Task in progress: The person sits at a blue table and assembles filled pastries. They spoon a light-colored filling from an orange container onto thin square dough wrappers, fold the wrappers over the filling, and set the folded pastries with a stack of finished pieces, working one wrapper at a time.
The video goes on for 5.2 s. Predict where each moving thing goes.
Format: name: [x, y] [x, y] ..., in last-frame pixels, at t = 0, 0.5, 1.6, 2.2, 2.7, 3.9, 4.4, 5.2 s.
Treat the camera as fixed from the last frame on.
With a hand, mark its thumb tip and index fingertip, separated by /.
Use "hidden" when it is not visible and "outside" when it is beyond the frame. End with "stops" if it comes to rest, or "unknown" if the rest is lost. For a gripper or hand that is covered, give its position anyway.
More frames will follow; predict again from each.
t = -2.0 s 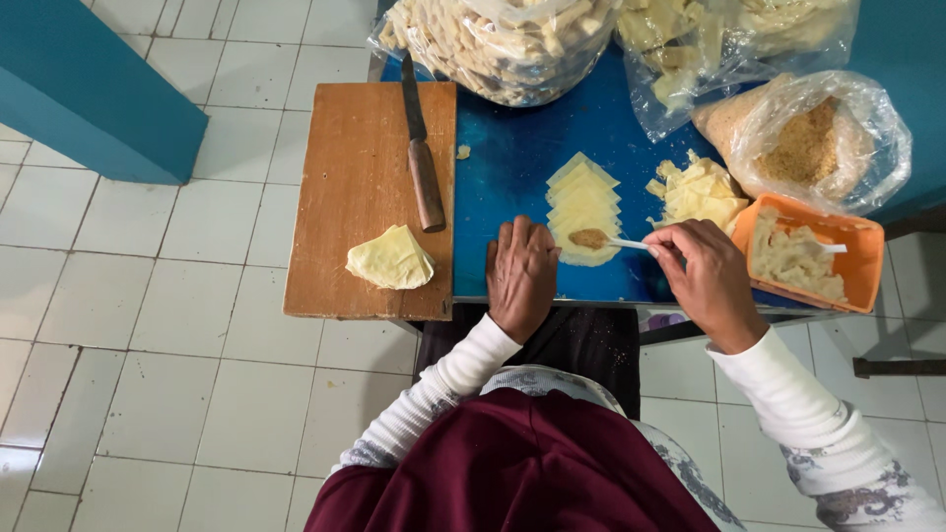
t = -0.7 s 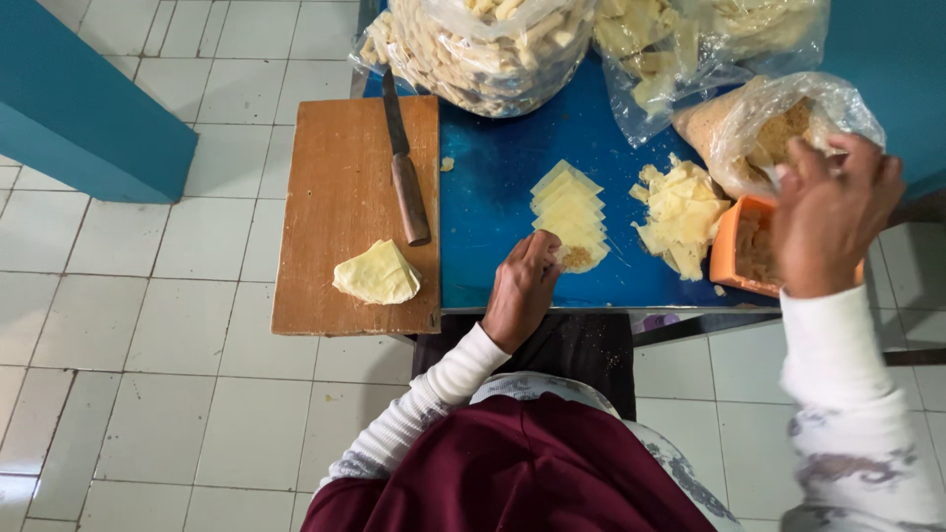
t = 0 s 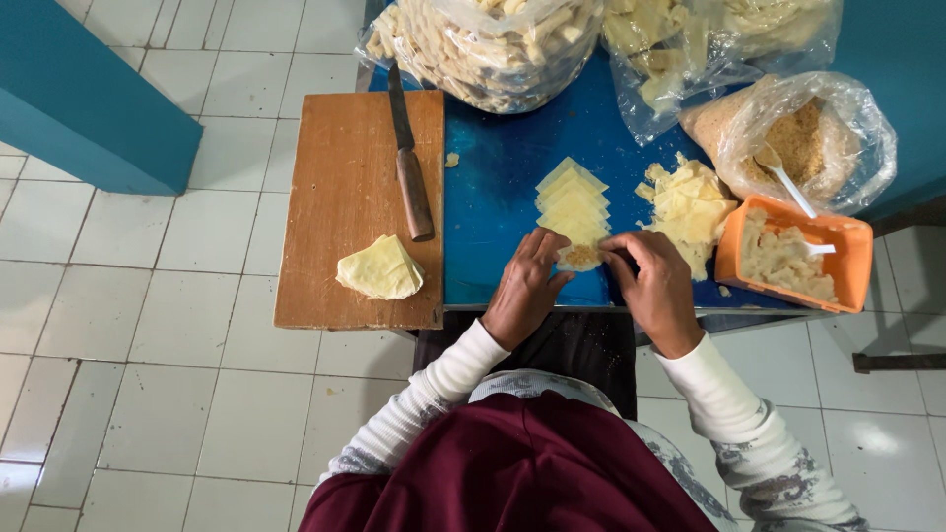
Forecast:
white plastic spoon: [783, 179] [783, 179] [783, 179] [783, 179] [783, 179] hidden [783, 180] [794, 152]
left hand: [571, 278]/[568, 245] [574, 279]/[569, 247] [566, 247]/[562, 246] [569, 234]/[561, 237] [566, 251]/[559, 225] [575, 281]/[578, 250] stops
right hand: [605, 252]/[607, 244] [598, 259]/[592, 250] [582, 253]/[584, 240] [579, 246]/[582, 234] [602, 247]/[579, 220] unknown

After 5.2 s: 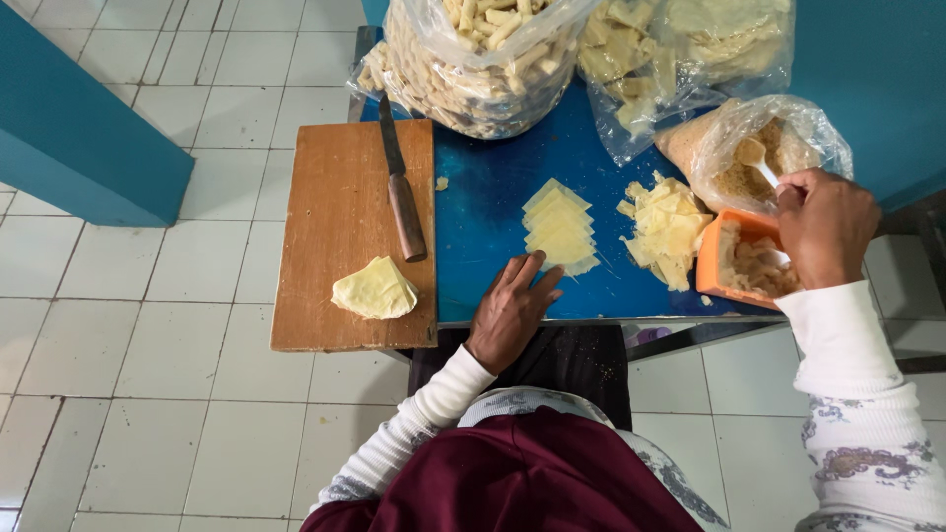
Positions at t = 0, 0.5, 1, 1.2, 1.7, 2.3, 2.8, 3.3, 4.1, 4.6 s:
white plastic spoon: [764, 168] [776, 178] [619, 249] [593, 266] [599, 263] [622, 253] [675, 220] [733, 184] stops
left hand: [558, 295]/[560, 266] [551, 289]/[553, 269] [540, 267]/[525, 257] [540, 264]/[527, 253] [536, 258]/[530, 255] [540, 250]/[538, 253] [538, 258]/[540, 236] [544, 260]/[544, 233] [566, 280]/[559, 242] [553, 248]/[558, 247]
right hand: [785, 182]/[781, 185] [802, 204]/[799, 192] [662, 271]/[651, 259] [631, 280]/[627, 268] [639, 277]/[635, 266] [669, 268]/[667, 256] [722, 207]/[721, 193] [596, 265]/[605, 258] [585, 265]/[584, 256] [580, 247]/[579, 241]

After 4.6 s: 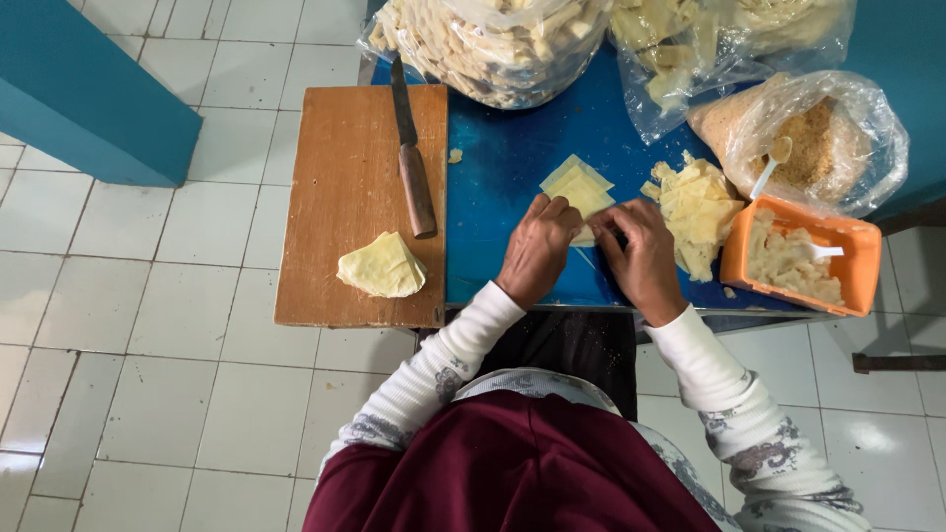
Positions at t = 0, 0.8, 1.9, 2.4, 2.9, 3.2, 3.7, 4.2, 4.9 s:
white plastic spoon: [769, 167] [769, 167] [769, 167] [769, 167] [769, 167] [769, 167] [788, 160] [805, 169] [808, 184]
thin square dough wrapper: [585, 226] [578, 235] [585, 210] [575, 188] hidden hidden hidden hidden hidden
left hand: [569, 228]/[573, 226] [577, 233]/[570, 230] [561, 253]/[570, 230] [564, 261]/[574, 236] [560, 259]/[574, 233] [558, 262]/[572, 237] [554, 260]/[570, 235] [556, 260]/[568, 236] [551, 243]/[548, 232]
right hand: [596, 228]/[596, 221] [587, 236]/[592, 228] [601, 224]/[582, 195] [588, 190]/[586, 158] outside [799, 135]/[798, 127] [794, 188]/[796, 188] [853, 204]/[841, 194] [852, 223]/[850, 213]

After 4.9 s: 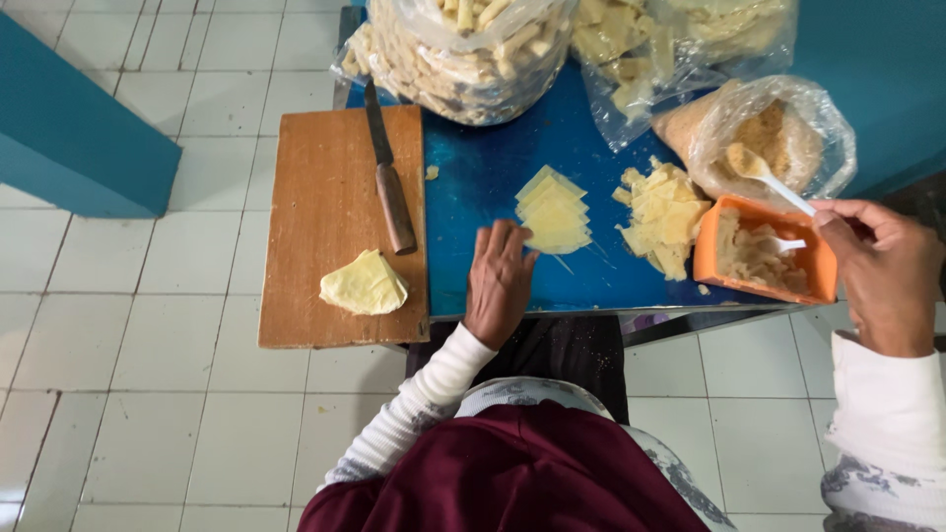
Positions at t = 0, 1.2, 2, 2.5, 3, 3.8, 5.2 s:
white plastic spoon: [772, 182] [592, 237] [788, 173] [755, 168] stops
left hand: [533, 252]/[528, 241] [527, 233]/[528, 238] [542, 236]/[545, 222] [549, 254]/[548, 225] [551, 253]/[550, 225] [553, 256]/[554, 222] [546, 229]/[549, 228]
right hand: [815, 216]/[813, 207] [644, 254]/[632, 241] [823, 226]/[813, 213] [596, 247]/[600, 233] [591, 249]/[580, 231] [589, 245]/[592, 232] [570, 222]/[572, 215]

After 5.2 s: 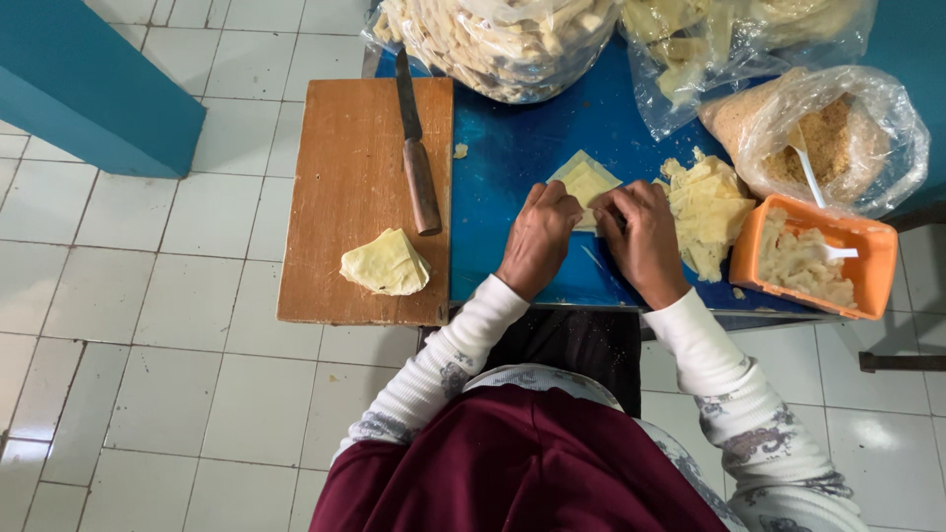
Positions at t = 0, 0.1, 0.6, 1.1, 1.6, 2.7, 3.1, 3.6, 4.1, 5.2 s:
white plastic spoon: [807, 167] [807, 167] [807, 167] [807, 167] [807, 167] [807, 167] [807, 167] [824, 154] [808, 175] [609, 218]
left hand: [572, 217]/[576, 215] [569, 211]/[575, 210] [576, 220]/[571, 218] [574, 207]/[569, 210] [568, 244]/[575, 222] [574, 248]/[579, 223] [569, 253]/[584, 226] [569, 253]/[584, 228] [569, 253]/[582, 227] [553, 218]/[550, 210]
right hand: [598, 211]/[601, 204] [596, 212]/[597, 204] [588, 224]/[589, 215] [595, 221]/[590, 207] [611, 212]/[586, 176] outside [837, 167]/[842, 173] [850, 172]/[849, 179] [837, 191]/[838, 188] [643, 230]/[646, 223]

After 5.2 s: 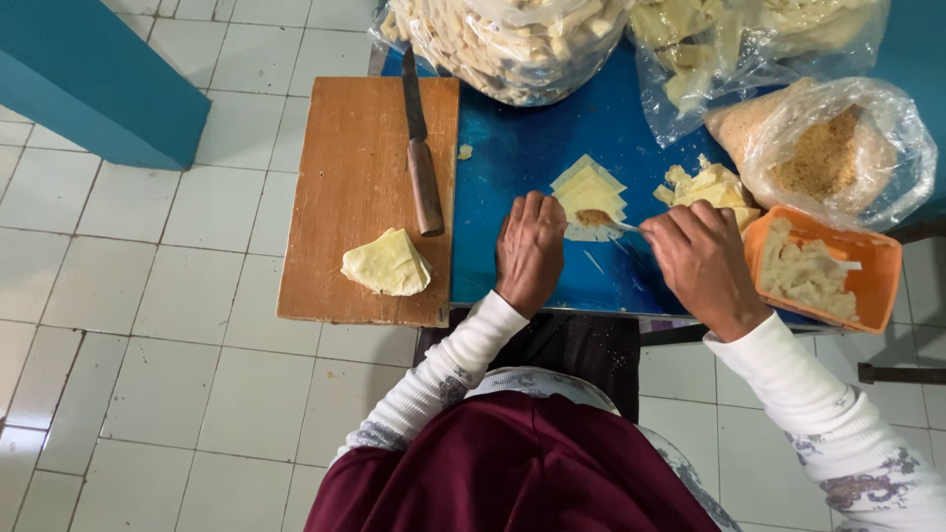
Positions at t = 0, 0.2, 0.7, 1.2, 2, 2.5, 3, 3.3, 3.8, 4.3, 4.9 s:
white plastic spoon: [612, 223] [612, 225] [696, 199] [822, 175] stops
thin square dough wrapper: [591, 208] [591, 208] [591, 208] [596, 209] [593, 214] [594, 211] [587, 215] [585, 217] [590, 208] [585, 204] [592, 183]
left hand: [556, 221]/[553, 213] [550, 219]/[555, 214] [560, 213]/[564, 199] [576, 232]/[575, 203] [581, 245]/[587, 205] [583, 225]/[581, 214] [572, 210]/[575, 208] [578, 215]/[574, 214] [577, 209]/[573, 209] [551, 212]/[558, 208] [572, 238]/[578, 208]
right hand: [645, 235]/[649, 229] [653, 244]/[652, 232] [739, 230]/[741, 233] [682, 225]/[677, 223] [615, 234]/[605, 217] [603, 207]/[608, 206] [591, 222]/[592, 212] [590, 219]/[595, 212] [592, 211]/[593, 202] [592, 214]/[592, 205] [625, 194]/[593, 152]

